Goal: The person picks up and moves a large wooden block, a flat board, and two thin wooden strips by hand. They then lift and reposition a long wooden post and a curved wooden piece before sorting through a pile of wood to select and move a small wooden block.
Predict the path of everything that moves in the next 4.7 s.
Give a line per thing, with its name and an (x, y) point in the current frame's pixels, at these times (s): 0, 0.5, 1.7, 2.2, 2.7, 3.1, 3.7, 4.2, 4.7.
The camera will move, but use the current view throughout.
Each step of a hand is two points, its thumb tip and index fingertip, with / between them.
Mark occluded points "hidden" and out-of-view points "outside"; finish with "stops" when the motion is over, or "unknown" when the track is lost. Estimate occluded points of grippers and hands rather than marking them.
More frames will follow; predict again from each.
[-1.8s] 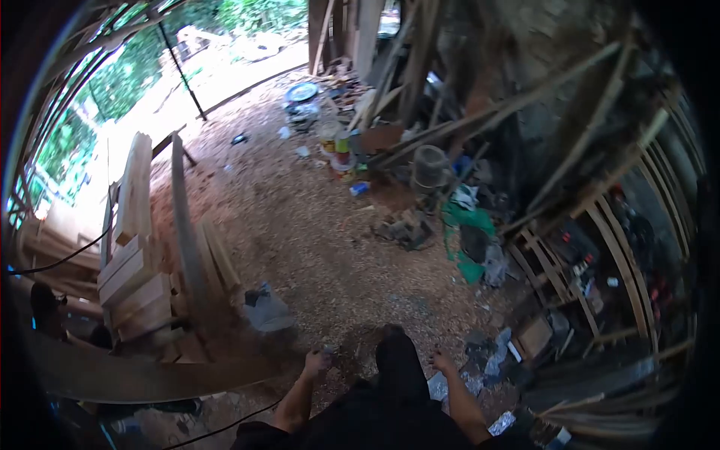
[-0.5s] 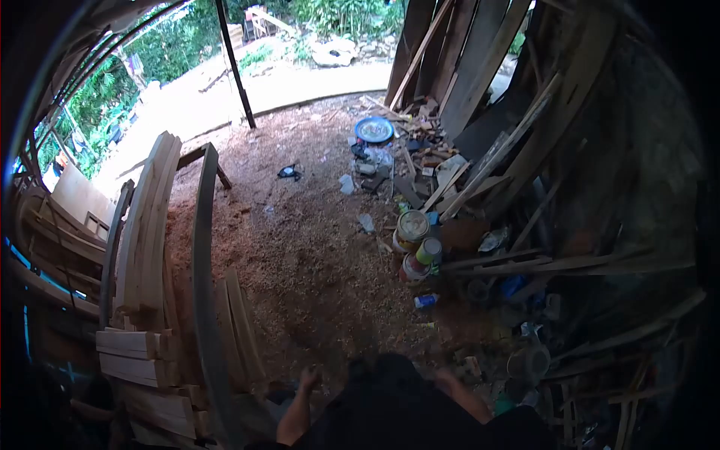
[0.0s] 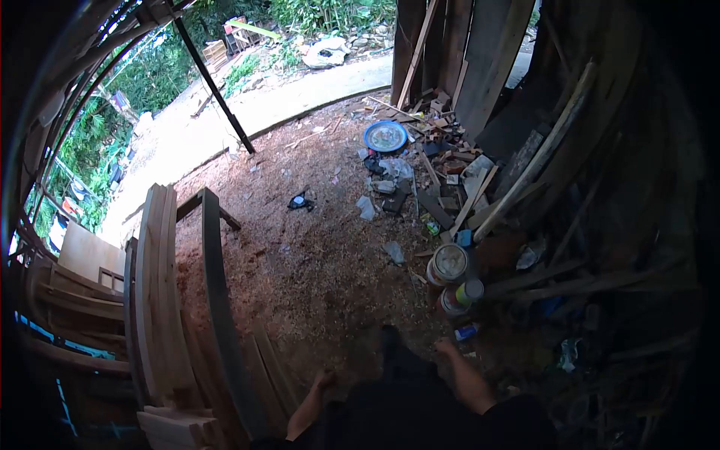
wider pale wooden strip: (468, 205) (468, 205) (468, 205) (468, 205) (468, 205) (468, 205) (470, 194) (461, 164) (444, 145)
narrow tan wooden strip: (483, 188) (483, 188) (483, 188) (483, 188) (483, 188) (483, 188) (477, 189) (473, 152) (467, 156)
left hand: (334, 371)/(334, 370) (314, 291)/(316, 294) (357, 153)/(356, 157) (402, 143)/(401, 146) (397, 149)/(398, 149) (434, 173)/(433, 174) (465, 197)/(462, 197) (466, 163)/(465, 166) (445, 134)/(448, 133)
right hand: (432, 344)/(433, 344) (412, 277)/(412, 280) (417, 206)/(416, 210) (418, 206)/(424, 217) (441, 181)/(447, 186) (453, 203)/(452, 206) (464, 209)/(468, 209) (467, 169)/(467, 171) (456, 165)/(457, 169)

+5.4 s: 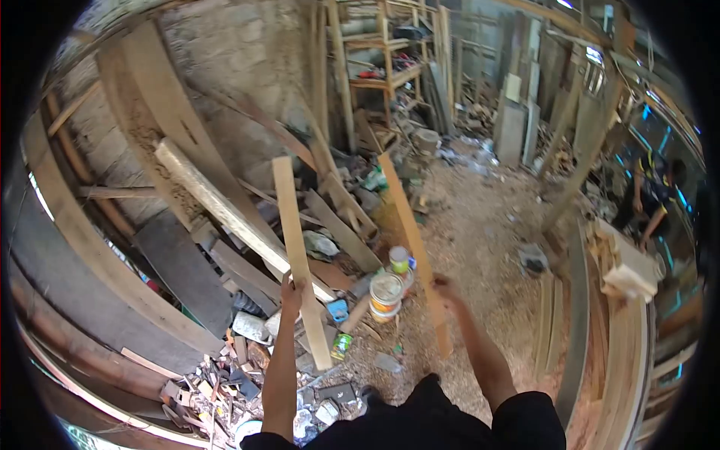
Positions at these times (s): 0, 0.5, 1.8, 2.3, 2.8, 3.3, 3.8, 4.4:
wider pale wooden strip: (298, 265) (409, 295) (475, 213) (473, 172) (472, 140) (467, 124) (466, 108) (456, 96)
narrow tan wooden strip: (419, 253) (522, 284) (543, 201) (533, 157) (520, 132) (510, 121) (506, 104) (493, 91)
left hand: (305, 281)/(297, 271) (415, 308)/(408, 299) (480, 213)/(475, 209) (480, 170)/(477, 169) (476, 133)/(474, 133) (471, 116)/(470, 117) (471, 101)/(471, 102) (458, 91)/(458, 93)
right hand: (431, 284)/(429, 278) (524, 315)/(522, 310) (548, 230)/(547, 228) (539, 178)/(537, 177) (526, 149)/(526, 150) (516, 135)/(515, 135) (512, 116)/(511, 116) (498, 103)/(497, 103)

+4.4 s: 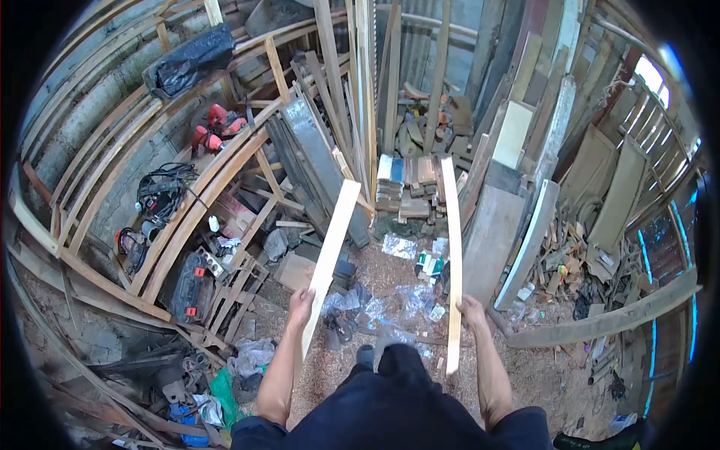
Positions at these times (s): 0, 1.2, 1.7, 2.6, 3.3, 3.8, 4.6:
wider pale wooden strip: (325, 267) (341, 135) (339, 130) (335, 145) (344, 124) (352, 132) (344, 151)
narrow tan wooden strip: (456, 264) (414, 107) (380, 115) (361, 142) hidden hidden (343, 143)
left hand: (313, 293)/(313, 293) (346, 148)/(345, 145) (346, 141)/(344, 139) (354, 145)/(352, 146) (353, 136)/(350, 138) (345, 127)/(344, 128) (357, 175)/(357, 175)
right hand: (458, 304)/(458, 297) (407, 127)/(407, 125) (381, 114)/(380, 115) (361, 136)/(360, 136) (345, 104)/(341, 103) (352, 126)/(350, 126) (368, 151)/(369, 155)

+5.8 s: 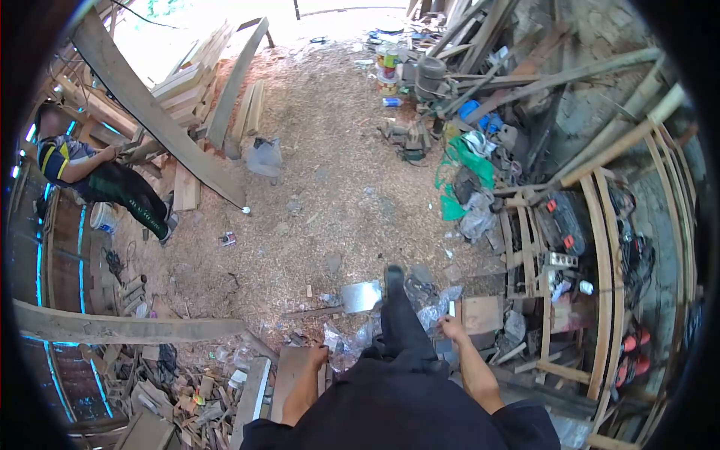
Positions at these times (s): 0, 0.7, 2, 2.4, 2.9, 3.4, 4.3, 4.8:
left hand: (327, 348)/(328, 346) (320, 162)/(322, 164) (290, 72)/(291, 74) (288, 54)/(289, 56) (295, 35)/(296, 38) (316, 16)/(316, 19) (369, 4)/(370, 5) (404, 5)/(404, 6)
right hand: (441, 321)/(438, 325) (404, 152)/(401, 153) (361, 69)/(362, 72) (347, 44)/(348, 47) (338, 43)/(337, 45) (353, 28)/(352, 30) (355, 19)/(358, 20) (395, 20)/(397, 22)

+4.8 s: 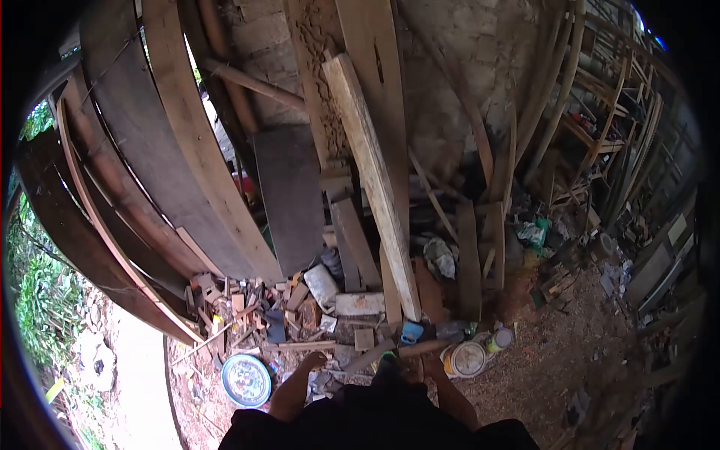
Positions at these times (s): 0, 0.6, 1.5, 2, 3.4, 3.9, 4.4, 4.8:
long weathered post with peeling white paint: (374, 186) (374, 186) (370, 152) (416, 158) (534, 238) (579, 312) (608, 401) (606, 440)
left hand: (326, 357)/(326, 357) (329, 158)/(331, 169) (341, 127)/(353, 133) (390, 134)/(397, 137) (474, 213)/(488, 221) (521, 264)/(520, 275) (577, 401)/(569, 406) (587, 442)/(581, 448)
right hand: (420, 364)/(422, 359) (403, 181)/(414, 177) (361, 142)/(375, 135) (410, 159)/(425, 149) (492, 218)/(512, 227) (538, 283)/(554, 297) outside/(590, 447) unknown

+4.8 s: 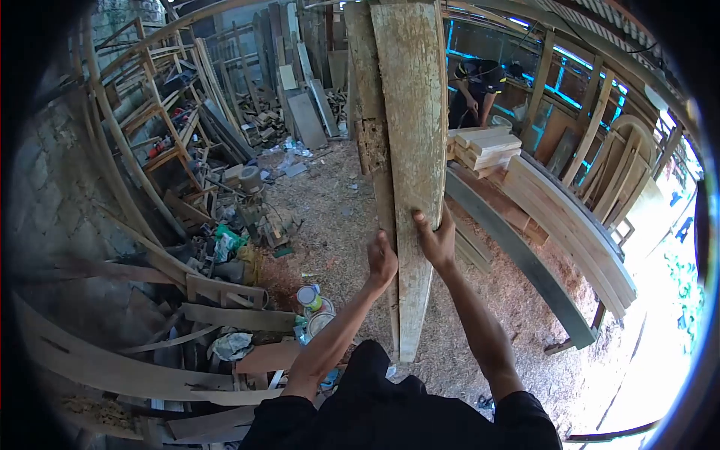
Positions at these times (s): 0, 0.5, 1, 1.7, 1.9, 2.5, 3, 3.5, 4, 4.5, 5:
long weathered post with peeling white paint: (408, 186) (407, 123) (352, 88) (323, 73) (317, 73) (317, 62) (311, 55) (310, 55) (309, 57) (306, 63) (305, 62)
left hand: (380, 231)/(394, 229) (389, 149)/(394, 154) (341, 111)/(344, 114) (316, 88)/(320, 92) (310, 90)/(315, 96) (313, 71)/(312, 75) (308, 62)/(308, 67) (307, 61)/(307, 66) (307, 63)/(306, 67) (304, 66)/(303, 68) (308, 70)/(301, 68)
right hand: (416, 214)/(427, 201) (410, 131)/(414, 130) (357, 96)/(360, 95) (328, 76)/(328, 76) (320, 73)/(321, 74) (320, 64)/(321, 64) (314, 55)/(315, 55) (313, 54)/(313, 55) (311, 58)/(312, 60) (307, 63)/(309, 64) (304, 66)/(310, 59)

